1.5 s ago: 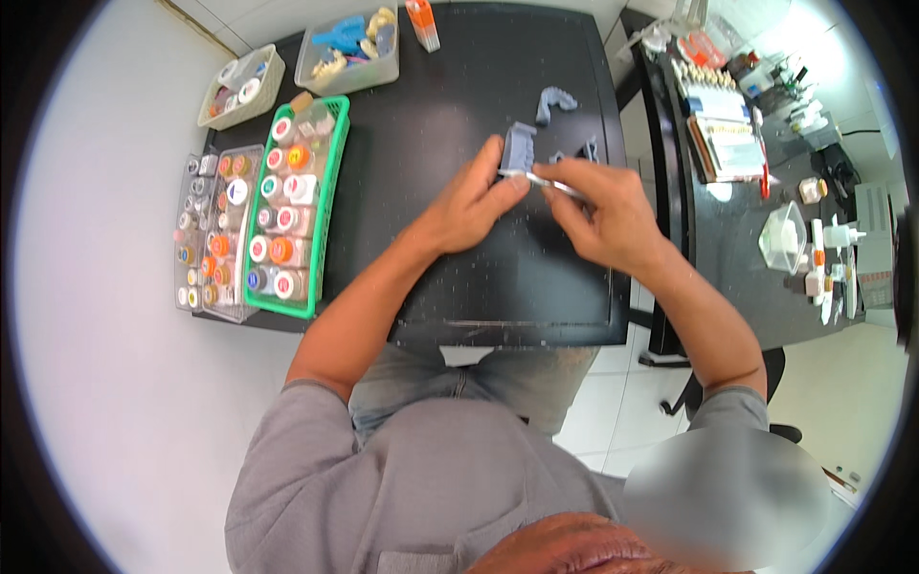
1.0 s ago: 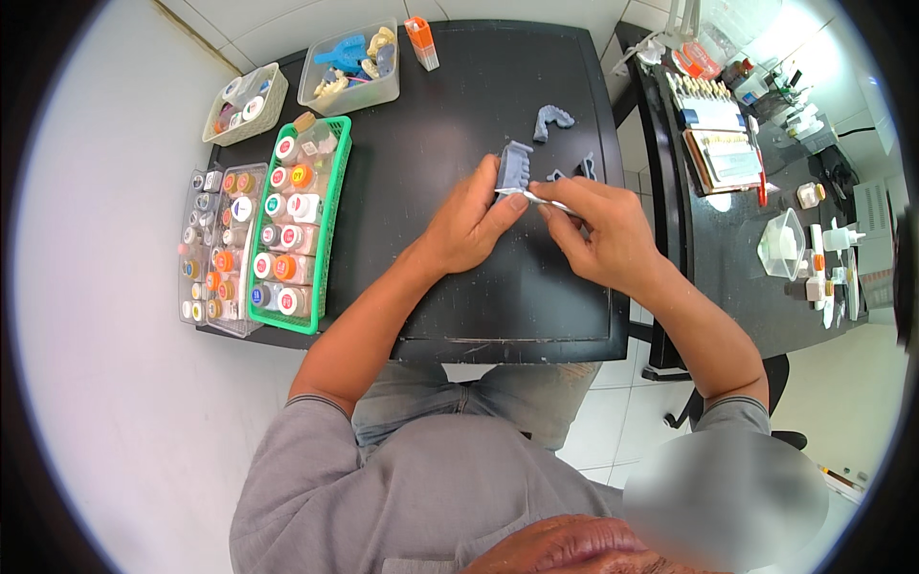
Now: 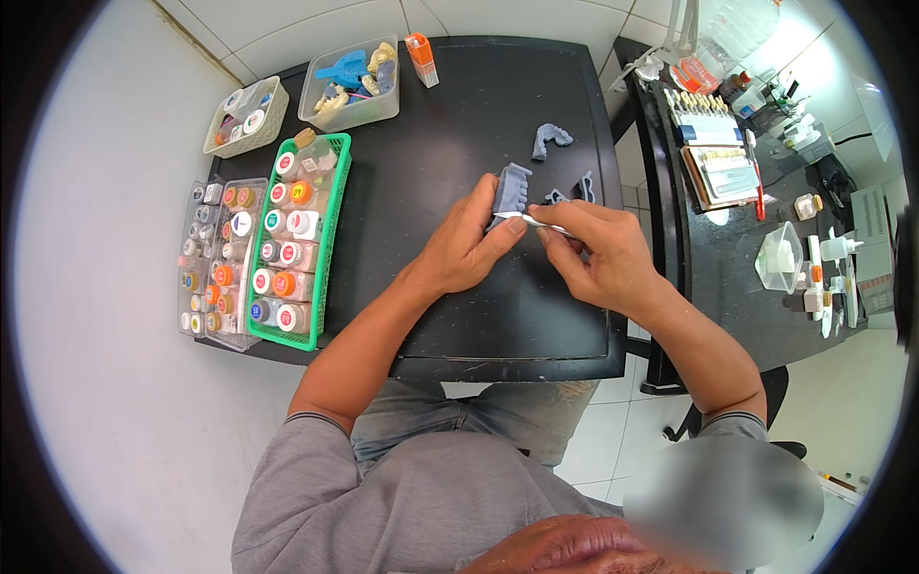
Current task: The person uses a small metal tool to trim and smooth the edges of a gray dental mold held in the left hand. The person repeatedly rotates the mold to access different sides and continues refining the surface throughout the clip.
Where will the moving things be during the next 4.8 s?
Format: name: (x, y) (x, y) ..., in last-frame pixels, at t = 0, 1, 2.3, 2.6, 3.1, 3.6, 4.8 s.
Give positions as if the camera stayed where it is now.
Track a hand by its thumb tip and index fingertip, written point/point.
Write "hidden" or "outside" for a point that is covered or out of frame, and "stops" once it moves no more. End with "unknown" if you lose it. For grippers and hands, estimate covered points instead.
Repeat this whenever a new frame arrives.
left hand: (523, 220)/(503, 210) (521, 223)/(492, 221) (511, 229)/(514, 174) (527, 231)/(516, 148) (524, 226)/(523, 158) (524, 224)/(535, 175) (524, 210)/(518, 209)
right hand: (547, 235)/(536, 216) (547, 239)/(540, 223) (547, 229)/(552, 227) (545, 228)/(554, 228) (546, 232)/(558, 234) (544, 230)/(554, 232) (544, 226)/(554, 226)

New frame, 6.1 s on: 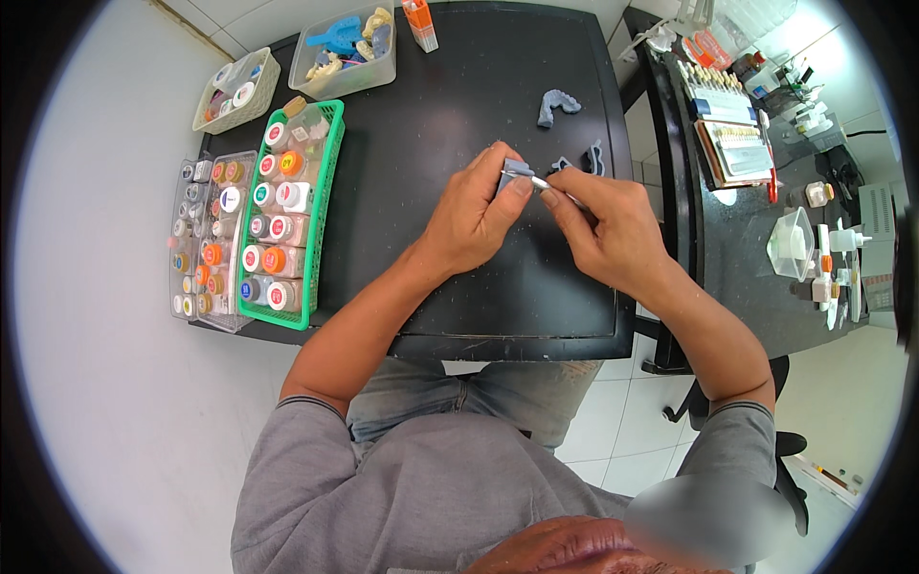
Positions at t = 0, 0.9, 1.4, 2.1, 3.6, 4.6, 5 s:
left hand: (524, 180)/(516, 178) (520, 194)/(519, 170) (527, 183)/(520, 178) (528, 185)/(520, 174) (530, 183)/(519, 176) (530, 205)/(526, 187) (530, 209)/(528, 185)

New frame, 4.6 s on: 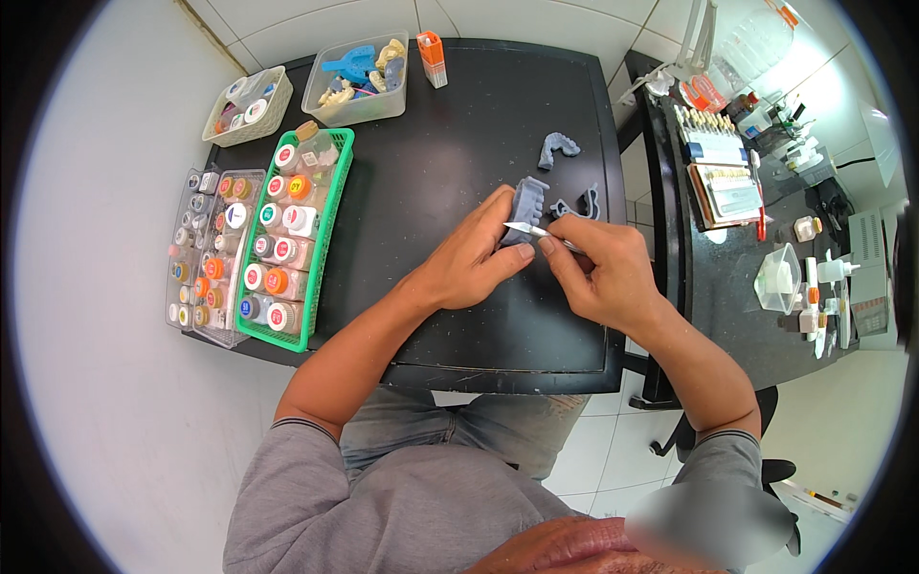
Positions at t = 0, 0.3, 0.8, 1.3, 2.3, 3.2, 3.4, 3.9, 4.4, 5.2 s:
small metal scalpel: (540, 232) (540, 237) (543, 228) (545, 230) (544, 230) (545, 231) (545, 227) (559, 208) (547, 226) (541, 230)
left hand: (528, 246)/(525, 228) (528, 249)/(526, 225) (535, 232)/(522, 223) (528, 228)/(533, 208) (531, 228)/(511, 231) (528, 232)/(524, 218) (532, 230)/(522, 221) (529, 223)/(532, 174) (524, 246)/(534, 177) (526, 234)/(535, 189)
right hand: (546, 246)/(556, 245) (548, 247)/(558, 250) (550, 241)/(564, 246) (551, 243)/(564, 246) (550, 244)/(564, 249) (551, 244)/(562, 247) (552, 242)/(563, 245) (565, 225)/(572, 232) (551, 238)/(564, 242) (548, 245)/(557, 243)

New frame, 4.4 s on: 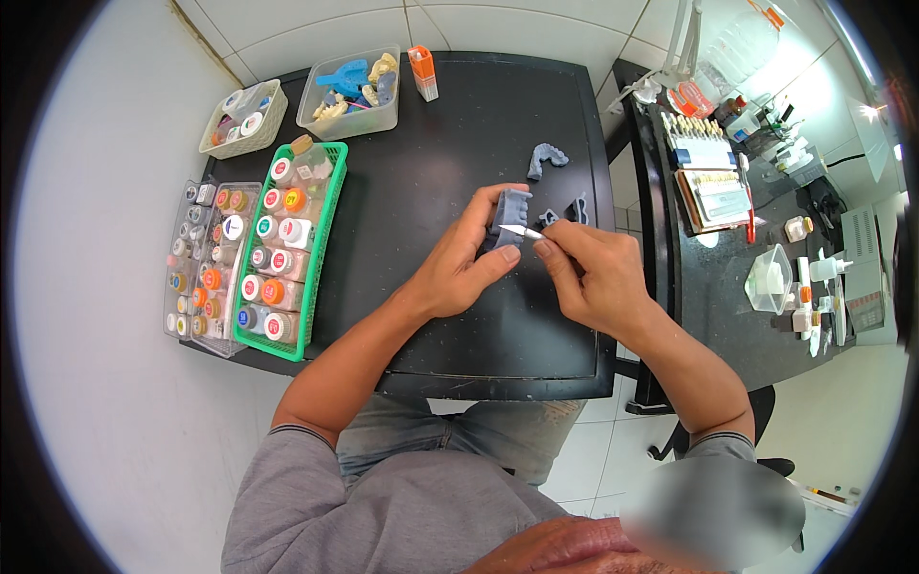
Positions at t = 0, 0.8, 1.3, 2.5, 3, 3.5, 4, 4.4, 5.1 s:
small metal scalpel: (536, 235) (530, 240) (531, 238) (529, 240) (531, 235) (537, 229) (540, 210) (574, 197) (565, 204)
left hand: (514, 256)/(522, 188) (515, 244)/(524, 200) (516, 240)/(522, 209) (514, 238)/(516, 223) (515, 235)/(511, 230) (518, 236)/(507, 215) (522, 250)/(504, 222) (524, 250)/(503, 222) (533, 257)/(505, 189)
right hand: (539, 247)/(553, 251) (536, 254)/(545, 251) (535, 253)/(546, 252) (531, 255)/(545, 256) (535, 250)/(548, 252) (541, 242)/(551, 245) (553, 227)/(558, 231) (565, 208)/(573, 211) (549, 213)/(541, 213)

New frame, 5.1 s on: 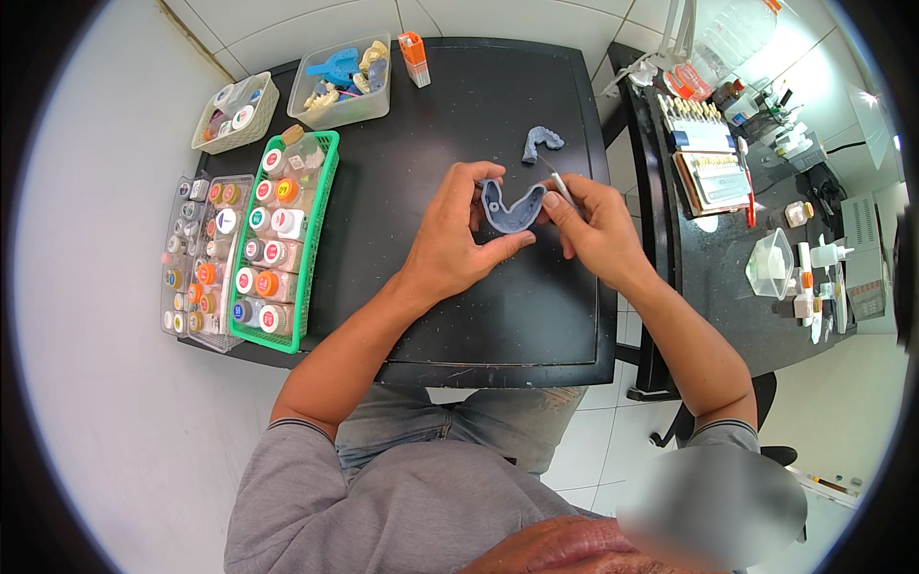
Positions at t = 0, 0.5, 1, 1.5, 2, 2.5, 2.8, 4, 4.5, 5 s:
large gray dental mold: (511, 214) (513, 211) (513, 207) (516, 200) (516, 199) (517, 201) (518, 199) (515, 183) stops
small metal scalpel: (561, 187) (560, 187) (556, 185) (566, 177) (560, 176) (558, 176) (565, 177) stops
left hand: (529, 241)/(499, 172) (523, 238)/(497, 161) (518, 234)/(492, 152) (521, 229)/(495, 148) (520, 229)/(494, 147) (521, 231)/(496, 145) (517, 229)/(495, 144) (524, 240)/(513, 157) (519, 235)/(511, 154) (521, 231)/(505, 157)
right hand: (545, 196)/(537, 197) (545, 196)/(537, 196) (546, 196)/(537, 193) (553, 187)/(542, 191) (553, 187)/(541, 197) (554, 188)/(540, 194) (552, 191)/(541, 181) (559, 191)/(548, 153) (558, 192)/(548, 155) (556, 192)/(544, 162)

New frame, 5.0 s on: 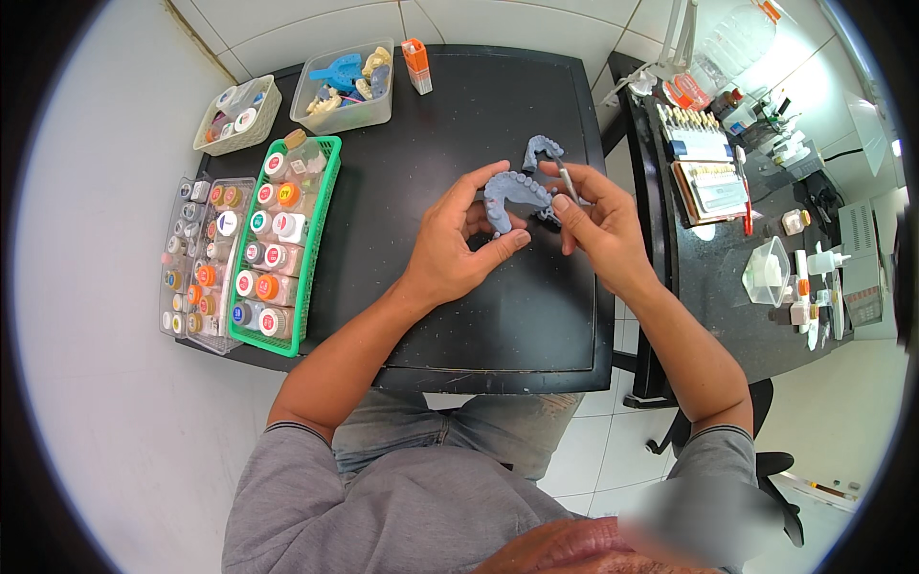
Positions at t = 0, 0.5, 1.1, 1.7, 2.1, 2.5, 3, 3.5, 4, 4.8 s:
large gray dental mold: (513, 192) (517, 196) (479, 185) (472, 180) (468, 179) (469, 179) (493, 188) (492, 191) (492, 197) (503, 193)
small metal scalpel: (569, 182) (570, 182) (643, 169) (631, 181) (588, 204) (605, 192) (609, 177) (608, 178) stops
thin gray dental mold: (547, 218) (547, 218) (547, 218) (547, 218) (547, 218) (565, 185) (568, 171) (565, 172) (564, 173) (562, 165)
left hand: (520, 239)/(506, 165) (521, 241)/(512, 167) (504, 214)/(473, 166) (499, 210)/(468, 165) (497, 204)/(462, 163) (497, 204)/(464, 159) (488, 196)/(491, 166) (483, 193)/(492, 169) (462, 187)/(490, 174) (473, 187)/(496, 168)
right hand: (555, 201)/(545, 170) (556, 200)/(546, 170) (613, 157)/(596, 157) (596, 178)/(588, 174) (566, 244)/(571, 199) (571, 211)/(576, 199) (583, 182)/(567, 184) (582, 183)/(565, 183) (583, 181)/(565, 181) (573, 185)/(563, 183)

